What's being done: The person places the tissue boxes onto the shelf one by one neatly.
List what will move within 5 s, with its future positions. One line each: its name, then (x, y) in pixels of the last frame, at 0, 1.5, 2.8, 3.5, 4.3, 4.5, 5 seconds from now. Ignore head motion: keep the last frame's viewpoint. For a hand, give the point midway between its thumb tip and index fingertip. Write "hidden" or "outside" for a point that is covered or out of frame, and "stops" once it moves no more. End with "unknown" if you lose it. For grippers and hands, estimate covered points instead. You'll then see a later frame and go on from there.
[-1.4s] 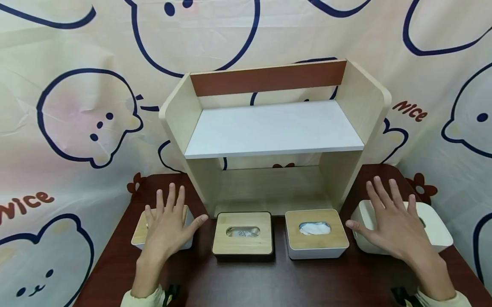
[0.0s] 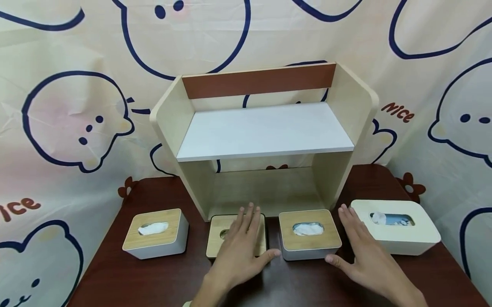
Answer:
white tissue box with wooden lid: (309, 235) (309, 234) (305, 216) (300, 196) (297, 190) stops
left hand: (264, 227) (284, 238) (280, 222) (274, 203) (273, 194) stops
right hand: (325, 231) (324, 238) (323, 220) (315, 200) (312, 192) stops

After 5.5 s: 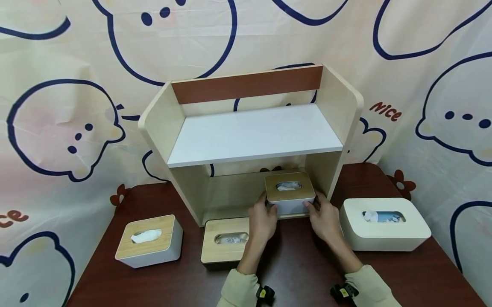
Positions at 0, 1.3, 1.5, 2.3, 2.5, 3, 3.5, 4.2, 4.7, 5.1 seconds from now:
left hand: (267, 197) (245, 198) (236, 204) (209, 226) (206, 233) (206, 244) (205, 248) (204, 251) (204, 252) (204, 246)
right hand: (304, 195) (284, 204) (276, 212) (256, 235) (256, 237) (251, 245) (250, 246) (251, 249) (251, 248) (253, 241)

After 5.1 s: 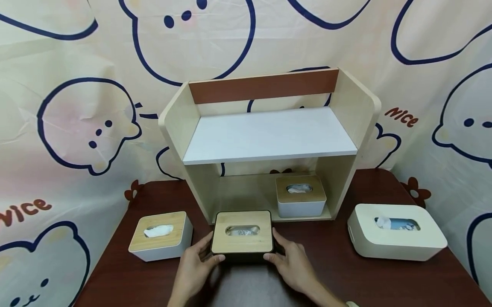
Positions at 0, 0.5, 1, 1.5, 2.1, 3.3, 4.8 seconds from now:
black tissue box with wooden lid: (242, 236) (243, 220) (240, 212) (240, 205) (242, 201) stops
left hand: (215, 244) (216, 227) (212, 220) (214, 210) (216, 206) (216, 206) (209, 218)
right hand: (263, 241) (262, 223) (259, 214) (259, 208) (260, 203) (259, 204) (253, 220)

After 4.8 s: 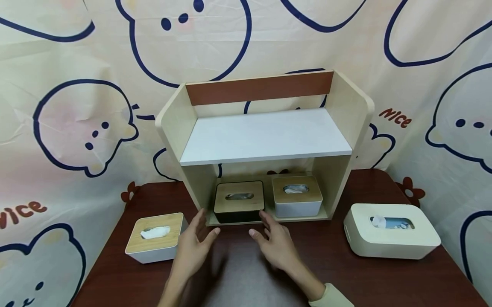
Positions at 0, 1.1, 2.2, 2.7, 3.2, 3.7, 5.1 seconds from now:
white tissue box with wooden lid: (157, 238) (157, 238) (158, 238) (158, 238) (163, 241) (172, 244) (215, 233)
left hand: (206, 218) (140, 230) (131, 245) (134, 246) (143, 252) (149, 259) (187, 242)
right hand: (250, 220) (209, 231) (180, 242) (174, 243) (178, 245) (190, 247) (235, 233)

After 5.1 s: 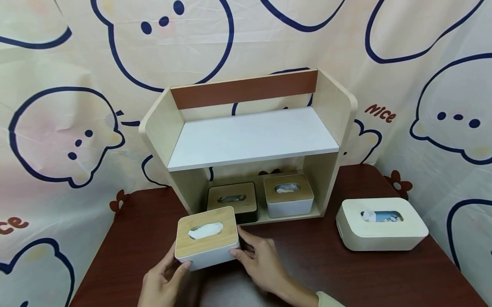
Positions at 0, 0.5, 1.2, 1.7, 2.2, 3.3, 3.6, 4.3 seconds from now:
white tissue box with wooden lid: (207, 238) (213, 225) (211, 203) (206, 186) (201, 167) (202, 133) (203, 130) (198, 130)
left hand: (179, 249) (184, 233) (179, 210) (171, 194) (166, 174) (172, 136) (172, 132) (167, 132)
right hand: (227, 237) (234, 226) (236, 205) (234, 187) (231, 168) (227, 130) (226, 126) (221, 126)

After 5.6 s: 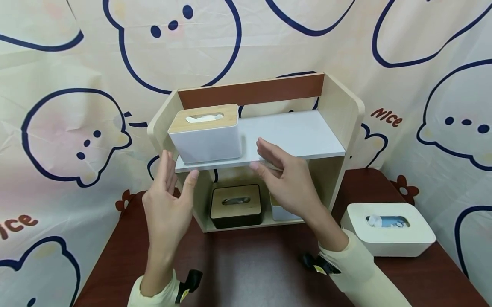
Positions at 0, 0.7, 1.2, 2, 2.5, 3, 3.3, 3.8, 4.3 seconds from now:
left hand: (176, 160) (212, 201) (238, 212) (280, 219) (306, 220) (332, 227) (346, 230) (353, 232) (355, 233)
right hand: (249, 153) (272, 196) (290, 209) (323, 206) (357, 207) (401, 210) (425, 219) (411, 226) (409, 231)

